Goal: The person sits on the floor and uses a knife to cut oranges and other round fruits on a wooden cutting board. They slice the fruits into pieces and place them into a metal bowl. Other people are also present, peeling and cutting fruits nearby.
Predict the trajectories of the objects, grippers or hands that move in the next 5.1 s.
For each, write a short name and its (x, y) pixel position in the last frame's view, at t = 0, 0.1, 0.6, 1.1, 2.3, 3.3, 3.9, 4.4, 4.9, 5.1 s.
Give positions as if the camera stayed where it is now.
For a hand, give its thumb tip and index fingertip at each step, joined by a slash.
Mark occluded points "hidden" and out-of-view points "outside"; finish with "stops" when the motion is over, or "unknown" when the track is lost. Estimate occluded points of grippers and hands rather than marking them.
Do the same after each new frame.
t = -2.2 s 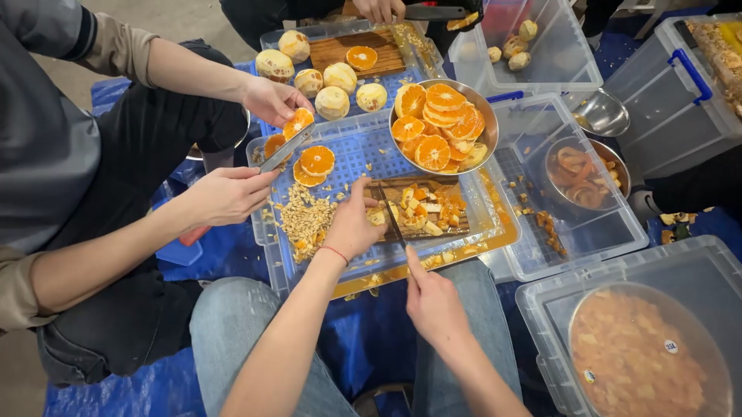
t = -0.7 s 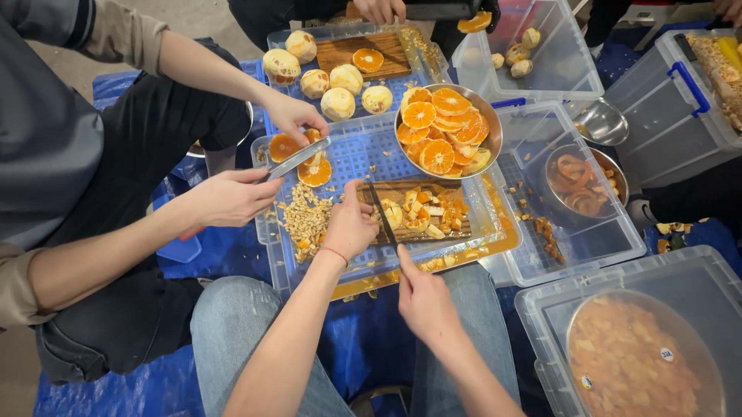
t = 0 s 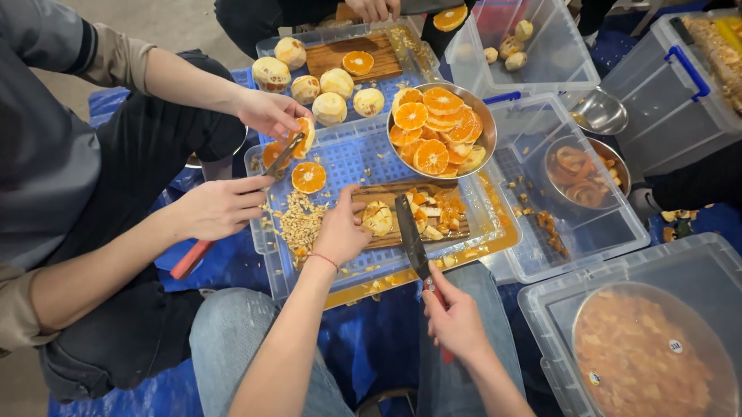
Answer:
red-handled knife: (422, 269) (416, 271) (447, 262) (484, 260) (461, 262) (401, 256) (401, 262) (429, 277) (407, 269) (400, 258)
peeled orange end piece: (377, 218) (377, 218) (409, 211) (417, 210) hidden hidden hidden hidden hidden hidden
peeled orange end piece: hidden hidden hidden hidden (380, 166) (375, 227) (378, 224) (378, 227) stops
left hand: (359, 231)/(357, 187) (361, 232)/(359, 187) (399, 223)/(385, 182) (404, 223)/(401, 183) (384, 168)/(353, 138) (368, 238)/(349, 189) (365, 230)/(348, 189) (373, 237)/(385, 189) (375, 243)/(364, 193) (378, 242)/(364, 193)
right hand: (425, 295)/(427, 263) (422, 296)/(423, 264) (456, 294)/(454, 256) (491, 312)/(496, 277) (485, 288)/(471, 263) (412, 299)/(408, 264) (410, 308)/(408, 271) (442, 326)/(439, 289) (417, 310)/(412, 275) (410, 295)/(406, 262)

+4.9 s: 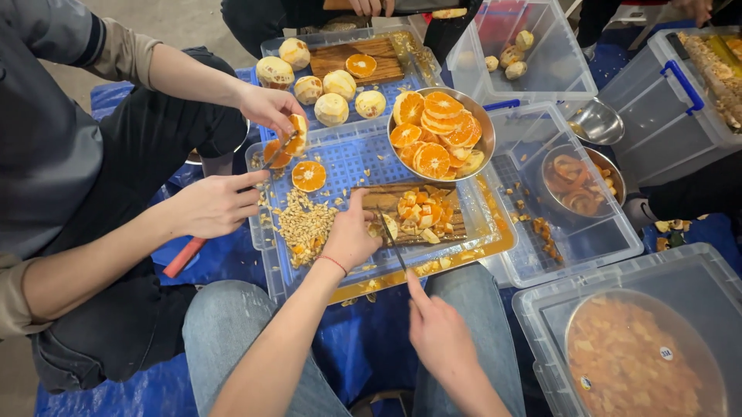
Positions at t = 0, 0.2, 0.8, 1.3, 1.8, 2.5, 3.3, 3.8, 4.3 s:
red-handled knife: (405, 268) (398, 256) (389, 254) (411, 266) (405, 273) (462, 263) (430, 292) (426, 297) (437, 315)
peeled orange end piece: (384, 228) (382, 227) (383, 224) (380, 223) (379, 217) (406, 202) hidden hidden hidden
orange slice: hidden hidden hidden hidden hidden hidden hidden (439, 154) (378, 228)
left hand: (374, 241)/(366, 191) (377, 240)/(365, 191) (368, 234)/(362, 190) (369, 233)/(363, 190) (370, 236)/(366, 191) (395, 228)/(394, 186) (432, 162)/(439, 131) (430, 166)/(442, 133) (372, 227)/(359, 199)
right hand: (413, 308)/(409, 273) (407, 292)/(404, 260) (398, 292)/(395, 258) (416, 302)/(417, 271) (412, 292)/(411, 267) (471, 306)/(473, 272) (447, 341)/(442, 307) (445, 346)/(437, 311) (444, 366)/(447, 325)

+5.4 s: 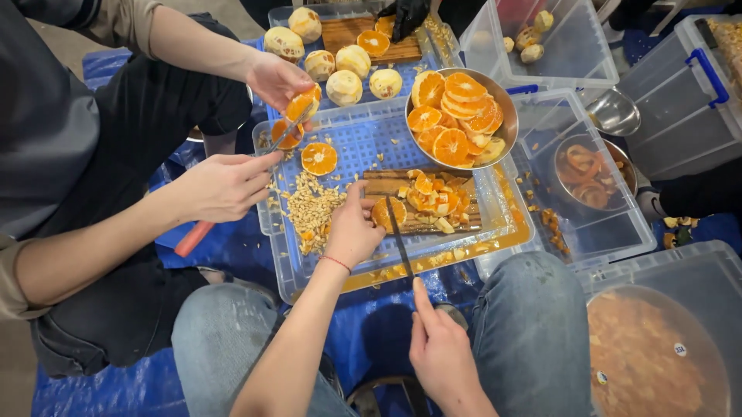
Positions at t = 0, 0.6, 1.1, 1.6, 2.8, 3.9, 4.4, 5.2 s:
red-handled knife: (407, 266) (422, 265) (432, 268) (431, 264) (427, 269) (409, 250) (403, 258) (400, 258)
left hand: (379, 228)/(366, 185) (392, 220)/(375, 177) (394, 233)/(374, 174) (400, 223)/(381, 174) (383, 228)/(382, 176) (385, 228)/(382, 177) (379, 228)/(377, 177) (381, 222)/(376, 177)
right hand: (417, 323)/(416, 284) (427, 319)/(430, 282) (439, 319)/(438, 281) (438, 317)/(439, 281) (437, 319)/(435, 283) (415, 295)/(416, 259) (410, 306)/(410, 269) (408, 304)/(406, 265)

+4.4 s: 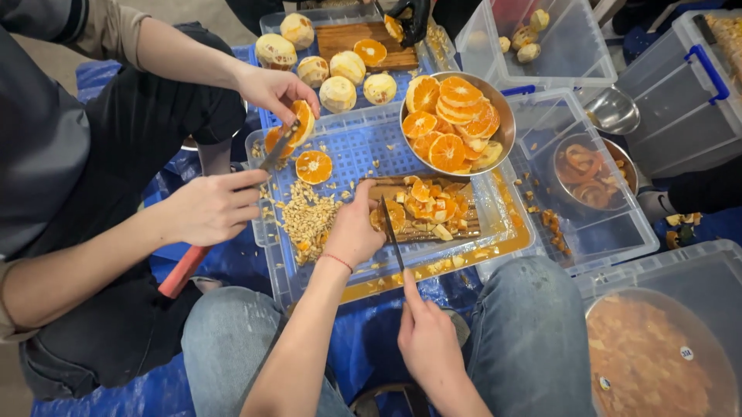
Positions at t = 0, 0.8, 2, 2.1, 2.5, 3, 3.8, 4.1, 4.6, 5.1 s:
red-handled knife: (401, 264) (398, 264) (439, 201) (440, 197) (439, 198) (512, 247) (655, 248) (615, 245) (604, 270) (598, 192)
wooden cutting board: (421, 208) (421, 208) (409, 207) (411, 208) (405, 205) (410, 221) (533, 178) (534, 168) (480, 158) (340, 220)
pile of chopped orange pieces: (437, 205) (437, 205) (437, 205) (437, 205) (425, 215) (454, 217) (586, 201) (606, 223) (548, 232) (548, 232)
orange slice: (388, 217) (391, 214) (388, 213) (388, 213) (385, 210) (406, 234) hidden hidden hidden hidden
left hand: (376, 234)/(373, 182) (378, 228)/(372, 182) (381, 222)/(342, 195) (376, 218)/(342, 201) (368, 229)/(341, 211) (381, 259)/(361, 229) (558, 191)/(531, 153) (574, 183)/(538, 143) (505, 190)/(474, 116) (330, 260)/(285, 216)
right hand: (409, 313)/(408, 275) (406, 311)/(404, 271) (452, 219)/(438, 194) (455, 217)/(441, 190) (458, 218)/(446, 189) (521, 304)/(524, 253) (668, 273)/(665, 251) (628, 264)/(626, 242) (610, 282)/(614, 273) (613, 216)/(607, 188)

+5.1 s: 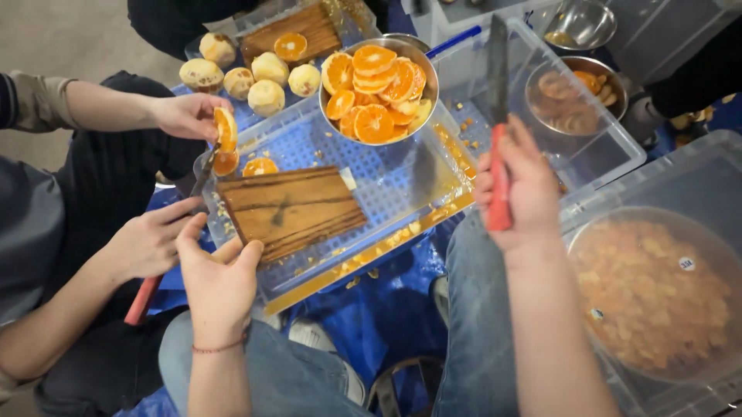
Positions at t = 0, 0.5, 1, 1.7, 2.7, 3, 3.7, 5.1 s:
red-handled knife: (499, 122) (473, 139) (457, 117) outside (383, 247) (367, 243) (365, 236) (388, 234)
wooden cutting board: (291, 212) (362, 199) (374, 192) stops
left hand: (252, 249)/(205, 219) (319, 228)/(280, 204) (352, 126)/(337, 91) (379, 145)/(370, 105) (350, 219)/(329, 173) (347, 224)/(320, 176) (346, 221)/(326, 175) (362, 220)/(338, 168)
right hand: (509, 142)/(513, 115) (475, 150)/(491, 134) (464, 127)/(461, 120) outside (403, 297)/(393, 261) (385, 291)/(377, 252) (377, 280)/(372, 243) (408, 280)/(400, 244)

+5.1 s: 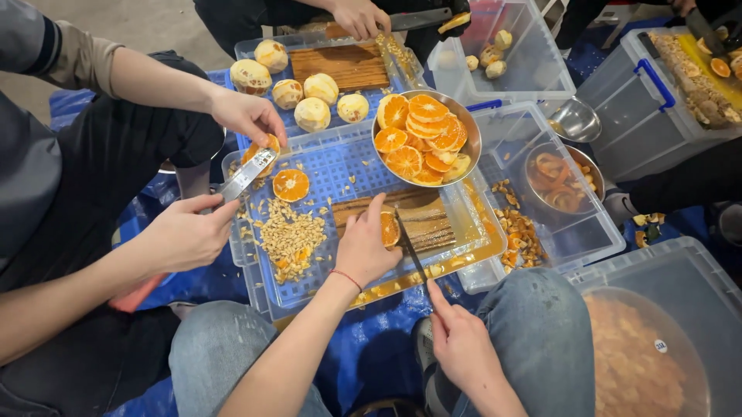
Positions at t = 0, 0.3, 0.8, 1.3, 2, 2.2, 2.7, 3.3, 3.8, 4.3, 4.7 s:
red-handled knife: (421, 271) (416, 276) (406, 268) (398, 266) (401, 266) (389, 290) (417, 269) (419, 274) (395, 280) (387, 276) (414, 269)
orange slice: (387, 228) (381, 231) (380, 231) (383, 230) (383, 225) (386, 230) (426, 220) stops
orange slice: hidden hidden hidden hidden hidden hidden (394, 112) (366, 229) stops
left hand: (394, 251)/(380, 196) (381, 251)/(377, 197) (382, 250)/(369, 194) (378, 249)/(364, 195) (370, 240)/(356, 194) (349, 214)/(327, 180) (392, 145)/(387, 122) (361, 231)/(343, 208) (364, 241)/(353, 204) (355, 237)/(349, 203) (375, 232)/(355, 199)
right hand: (436, 322)/(431, 283) (432, 331)/(427, 292) (414, 316)/(413, 279) (405, 307)/(403, 271) (408, 311)/(409, 273) (401, 332)/(397, 293) (422, 313)/(423, 274) (423, 316)/(426, 277) (405, 331)/(402, 294) (397, 328)/(394, 290) (418, 322)/(423, 281)

